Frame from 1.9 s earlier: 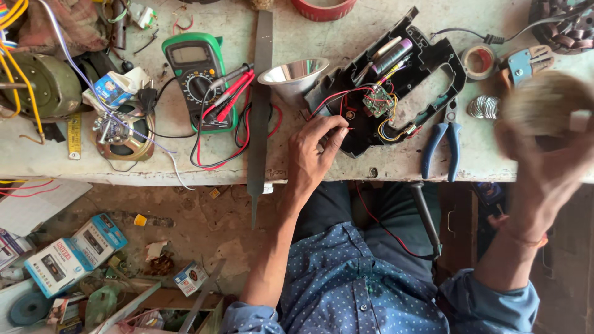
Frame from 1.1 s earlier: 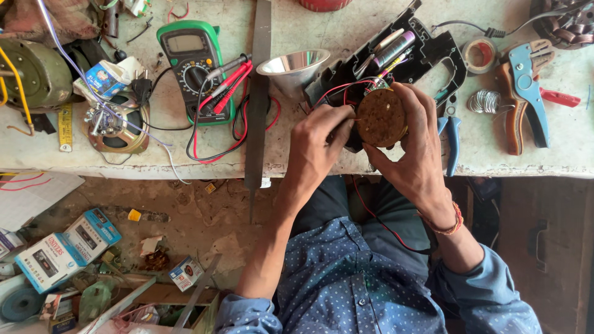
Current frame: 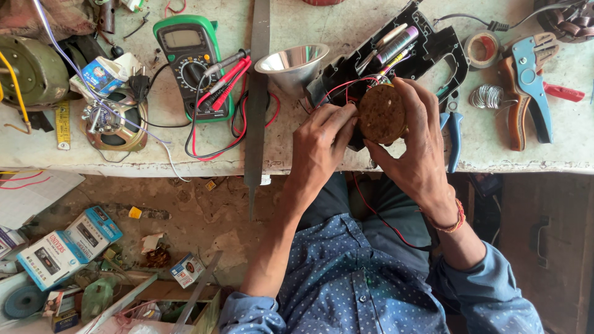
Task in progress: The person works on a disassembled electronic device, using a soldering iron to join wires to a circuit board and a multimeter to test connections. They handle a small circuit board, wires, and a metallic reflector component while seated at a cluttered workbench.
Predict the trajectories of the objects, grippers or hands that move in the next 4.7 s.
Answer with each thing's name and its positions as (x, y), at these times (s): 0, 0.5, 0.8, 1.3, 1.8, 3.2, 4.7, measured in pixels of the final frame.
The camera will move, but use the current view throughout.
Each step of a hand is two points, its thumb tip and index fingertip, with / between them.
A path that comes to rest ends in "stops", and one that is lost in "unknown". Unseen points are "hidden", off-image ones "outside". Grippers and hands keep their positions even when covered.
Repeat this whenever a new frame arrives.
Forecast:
round tin of soldering flux: (382, 114) (386, 111) (482, 90) (550, 84) stops
black-handled soldering iron: (425, 205) (425, 205) (425, 205) (425, 205) (425, 205) (523, 246) (533, 189)
left hand: (351, 121)/(353, 106) (346, 114)/(345, 105) (343, 112)/(342, 105) (344, 111)/(343, 105) (346, 113)/(345, 104) (351, 110)/(352, 101) (353, 111)/(354, 101)
right hand: (369, 143)/(397, 80) (371, 138)/(405, 77) (433, 118)/(506, 78) (516, 97)/(589, 75) (514, 98)/(592, 77) (511, 241)/(512, 230) (517, 195)/(530, 184)

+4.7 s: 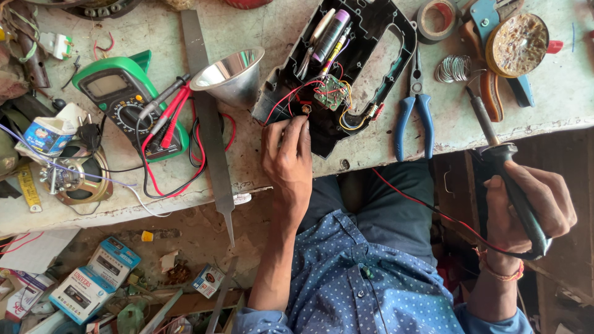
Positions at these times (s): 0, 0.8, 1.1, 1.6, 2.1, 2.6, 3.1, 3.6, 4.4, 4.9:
black-handled soldering iron: (509, 176) (506, 176) (504, 177) (510, 179) (500, 166) (479, 171) (426, 197) (391, 186) (379, 177) (379, 174)
left hand: (306, 125)/(304, 116) (306, 127)/(304, 118) (306, 128)/(304, 119) (306, 129)/(304, 120) (307, 130)/(304, 122) (304, 130)/(301, 122) (302, 134)/(298, 126) stops
right hand: (496, 180)/(509, 166) (493, 180)/(506, 170) (494, 181)/(506, 170) (502, 186)/(513, 173) (530, 181)/(511, 163) (515, 178)/(488, 171) (431, 190)/(434, 171) (381, 170)/(386, 154) (368, 162)/(374, 147) (370, 159)/(374, 147)

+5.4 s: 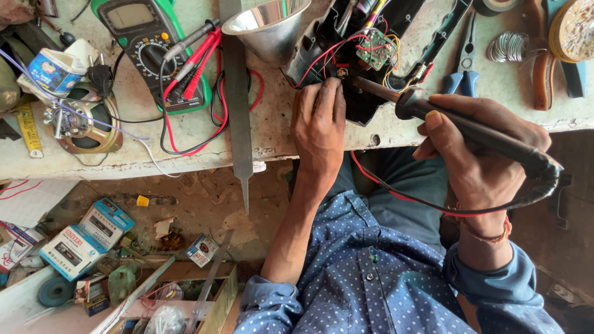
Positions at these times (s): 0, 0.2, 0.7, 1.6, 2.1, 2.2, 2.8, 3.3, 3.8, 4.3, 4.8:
black-handled soldering iron: (447, 122) (452, 121) (449, 119) (455, 113) (466, 129) (463, 128) (452, 123) (455, 116) (470, 114) (578, 112) (587, 145)
right hand: (433, 108)/(437, 97) (435, 109)/(439, 98) (435, 109)/(435, 99) (443, 110)/(439, 95) (449, 119)/(455, 99) (446, 120)/(452, 99) (433, 118)/(437, 102) (438, 107)/(440, 94) (454, 104)/(455, 88) (590, 160)/(565, 150) outside/(590, 160)

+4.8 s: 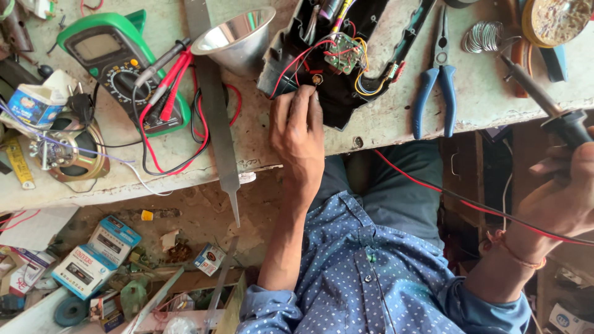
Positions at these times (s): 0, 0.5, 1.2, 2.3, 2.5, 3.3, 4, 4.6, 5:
black-handled soldering iron: (568, 128) (572, 136) (560, 140) (557, 138) (557, 138) (560, 138) (559, 140) (550, 139) (465, 125)
right hand: (587, 156)/(573, 143) outside/(584, 145) (587, 156)/(570, 142) (584, 155)/(569, 139) (583, 155)/(568, 140) (588, 152)/(573, 139) (582, 156)/(568, 145) (582, 160)/(561, 147) (497, 129)/(474, 131)

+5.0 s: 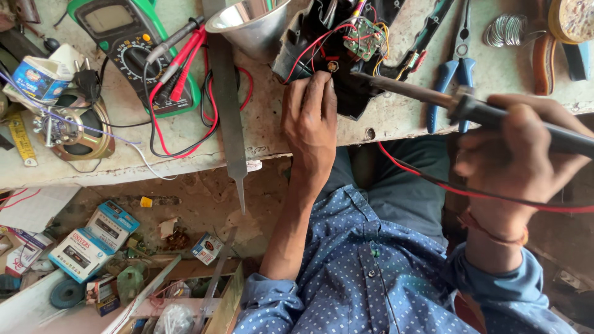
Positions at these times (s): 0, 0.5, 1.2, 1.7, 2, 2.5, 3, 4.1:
black-handled soldering iron: (487, 114) (454, 111) (438, 106) (437, 107) (437, 109) (435, 110) (437, 111) (443, 123)
right hand: (524, 118)/(496, 121) (456, 95)/(441, 93) (438, 90)/(428, 88) (434, 92)/(426, 88) (435, 92)/(428, 89) (430, 94)/(423, 91) (431, 97)/(424, 92) (437, 112)/(436, 101)

